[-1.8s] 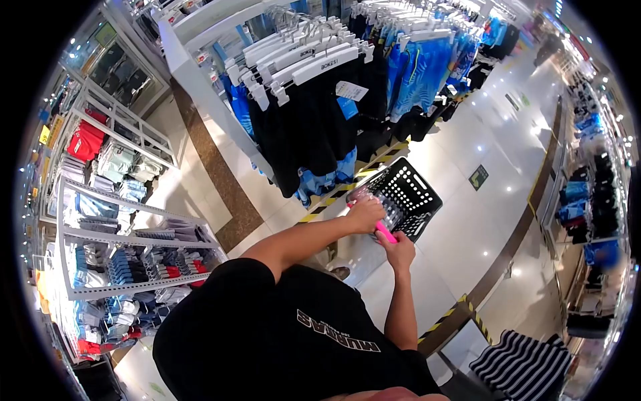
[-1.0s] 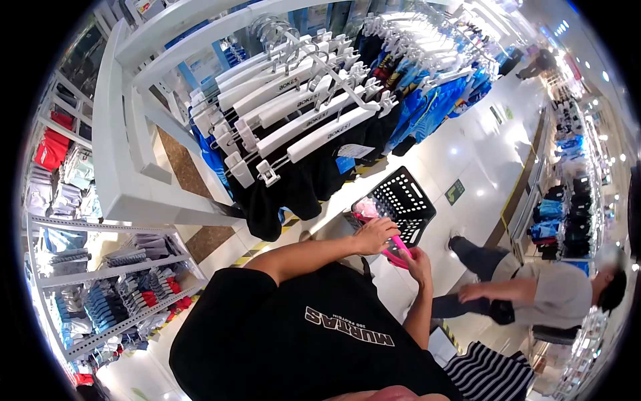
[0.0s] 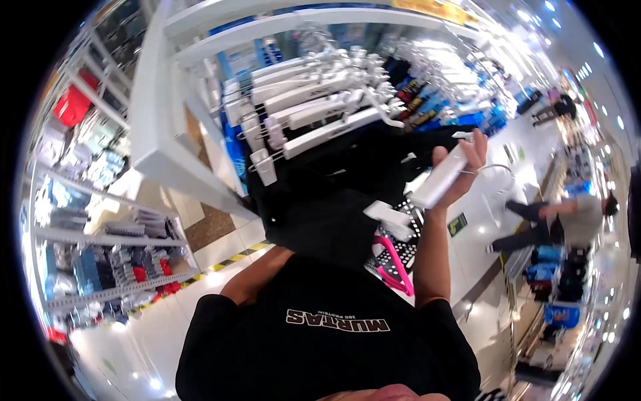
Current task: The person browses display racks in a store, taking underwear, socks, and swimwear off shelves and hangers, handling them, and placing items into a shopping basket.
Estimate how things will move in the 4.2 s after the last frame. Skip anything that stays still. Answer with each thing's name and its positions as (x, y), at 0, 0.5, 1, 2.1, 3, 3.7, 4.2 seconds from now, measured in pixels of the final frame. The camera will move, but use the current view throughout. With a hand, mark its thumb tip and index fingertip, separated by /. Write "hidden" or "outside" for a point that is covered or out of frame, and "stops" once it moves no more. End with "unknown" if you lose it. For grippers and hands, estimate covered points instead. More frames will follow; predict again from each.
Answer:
black swim trunks on white hanger: (346, 195) (409, 241) (412, 252) (402, 213) (431, 199) (426, 197) (425, 196)
left hand: (331, 229)/(330, 222) (374, 224)/(358, 224) (364, 223)/(362, 228) (372, 195)/(374, 189) (398, 220)/(400, 235) (396, 247)/(397, 240) (397, 245)/(401, 226)
right hand: (437, 146)/(463, 143) (472, 209)/(461, 191) (481, 209)/(474, 200) (459, 221)/(466, 212) (457, 227)/(460, 217) (448, 226)/(454, 212) (447, 225)/(452, 209)

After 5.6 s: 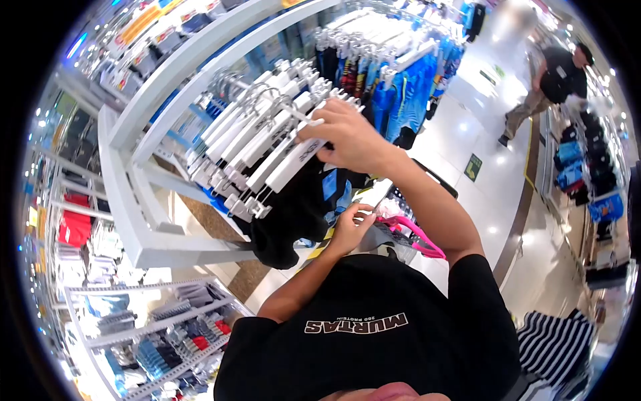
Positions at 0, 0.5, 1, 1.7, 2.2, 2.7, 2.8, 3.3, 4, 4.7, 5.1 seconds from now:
black shopping basket with pink handle: (406, 221) (429, 191) (440, 181) (472, 138) (469, 117) (474, 104) (477, 100) (511, 80) stops
black swim trunks on white hanger: (301, 206) (322, 186) stops
blue cartoon-print swim trunks on white hanger: hidden hidden (446, 70) (446, 70) (446, 70) (446, 70) (446, 70) (446, 70) (465, 65) (467, 119) (467, 116)
left hand: (374, 218)/(372, 210) (404, 234)/(407, 217) (423, 219)/(423, 214) (456, 154)/(456, 152) (461, 137)/(461, 134) (467, 123)/(468, 120) (468, 122)/(469, 118) (471, 119)/(461, 109) (469, 60)/(466, 59) (499, 98)/(489, 94) (493, 99)/(484, 95)
right hand: (323, 146)/(306, 140) (406, 197)/(411, 179) (432, 228)/(437, 229) (464, 166)/(467, 166) (471, 143)/(474, 145) (475, 129)/(479, 128) (477, 123)/(479, 122) (471, 38)/(474, 28) (490, 45)/(491, 38) (486, 82)/(480, 83) (493, 81)/(491, 81)

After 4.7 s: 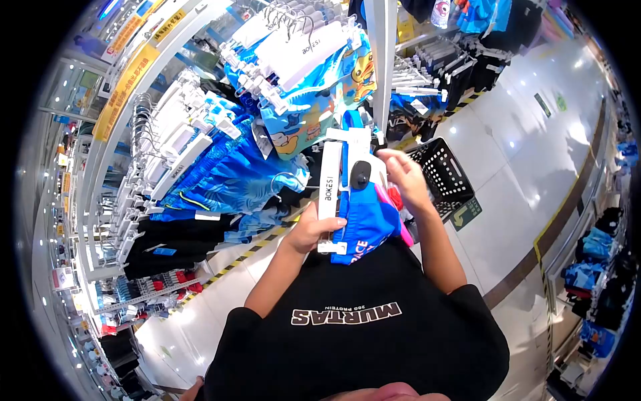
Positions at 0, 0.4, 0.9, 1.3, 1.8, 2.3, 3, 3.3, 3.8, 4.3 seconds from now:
blue cartoon-print swim trunks on white hanger: (363, 200) (359, 198) (391, 174) (394, 193) (365, 176) (381, 153) (391, 181) (385, 187) (375, 185) (392, 175)
left hand: (344, 222)/(350, 198) (336, 217)/(344, 195) (350, 225)/(368, 206) (357, 236)/(382, 226) (338, 220)/(338, 197) (387, 246)/(390, 207) (359, 185)/(371, 181) (341, 176)/(353, 173) (324, 168)/(344, 169) (348, 192)/(326, 166)
right hand: (388, 160)/(379, 157) (388, 169)/(388, 164) (389, 176)/(381, 170) (393, 176)/(385, 170) (390, 170)/(383, 178) (386, 180)/(382, 179) (423, 177)/(407, 168) (424, 175)/(410, 170) (416, 170)/(402, 166) (409, 167)/(394, 162)

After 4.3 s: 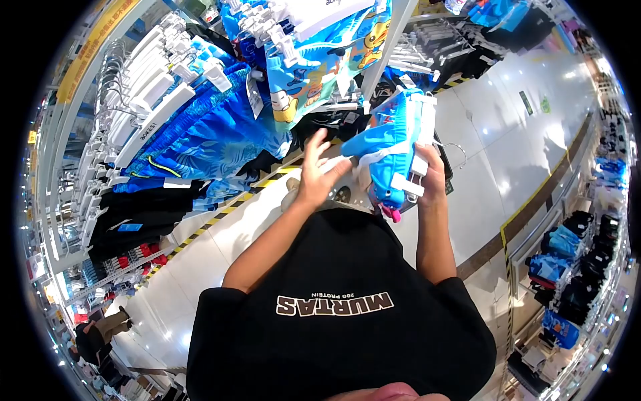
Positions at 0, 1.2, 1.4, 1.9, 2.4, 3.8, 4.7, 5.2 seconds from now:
blue cartoon-print swim trunks on white hanger: (393, 148) (384, 136) (384, 128) (320, 98) (134, 200) stops
blue leaf-print swim shorts on white hanger: (200, 135) (200, 135) (200, 135) (200, 135) (200, 135) (199, 205) (259, 218) (246, 213)
left hand: (349, 162)/(323, 131) (313, 150)/(310, 162) (309, 143)/(313, 162) (284, 137)/(314, 135) (281, 159)/(304, 163) (215, 212)/(232, 207) (186, 220)/(205, 214) (183, 224)/(193, 216)
right hand: (420, 144)/(401, 137) (413, 144)/(404, 126) (399, 133)/(392, 117) (335, 29)/(339, 36) (327, 30)/(327, 33) (130, 202)/(146, 208) (229, 219)/(236, 202) (208, 209)/(218, 173)

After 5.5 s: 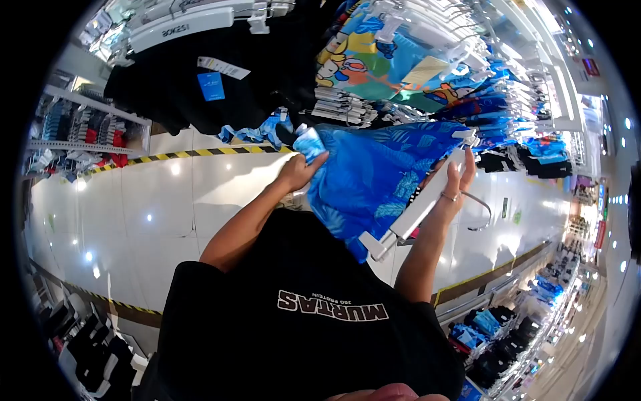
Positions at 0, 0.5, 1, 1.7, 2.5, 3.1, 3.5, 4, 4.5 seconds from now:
blue leaf-print swim shorts on white hanger: (376, 180) (379, 164) (355, 160) (346, 149) (345, 163) (367, 155) (372, 91) (407, 102) (407, 102)
left hand: (331, 157)/(319, 160) (363, 197)/(373, 156) (345, 173)/(355, 160) (297, 164)/(309, 143) (349, 190)/(356, 180) (309, 102)/(317, 86) (303, 141)/(302, 128) (348, 188)/(350, 179) (435, 225)/(445, 216)
right hand: (454, 164)/(469, 150) (380, 155)/(394, 127) (430, 174)/(427, 164) (404, 175)/(396, 168) (375, 178)/(390, 159) (445, 119)/(450, 127) (449, 57)/(450, 62) (463, 166)/(473, 165) (420, 220)/(422, 221)

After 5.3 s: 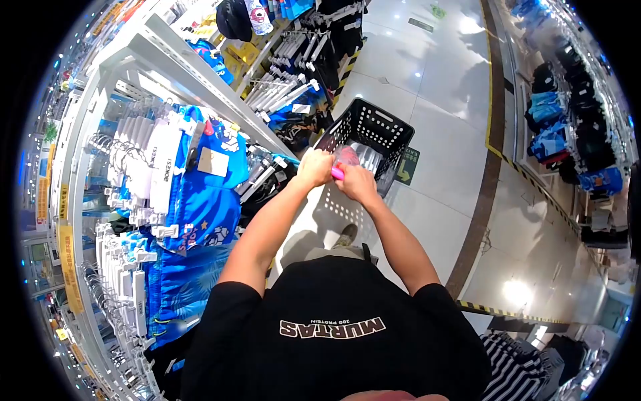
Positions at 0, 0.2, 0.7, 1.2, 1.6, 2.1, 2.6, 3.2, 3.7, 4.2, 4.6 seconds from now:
black shopping basket with pink handle: (366, 146) (372, 128) (379, 87) (384, 66) (388, 53) (381, 45) (371, 60) stops
white hanger with blue and white swim caps: (232, 38) (232, 38) (232, 38) (232, 38) (232, 38) (232, 38) (232, 38) (226, 28) (331, 25) (346, 30) (340, 27)
left hand: (330, 171)/(327, 168) (348, 151)/(343, 145) (376, 100)/(373, 95) (389, 74)/(387, 70) (385, 57)/(382, 56) (378, 53)/(378, 50) (343, 74)/(335, 74) (285, 89)/(285, 90) (291, 35)/(301, 34) (313, 34)/(316, 31) (318, 36)/(315, 33)
right hand: (337, 181)/(342, 173) (354, 155)/(358, 148) (380, 98)/(387, 96) (394, 74)/(401, 74) (394, 60)/(398, 58) (390, 56)/(395, 56) (308, 1)/outside outside outside outside outside

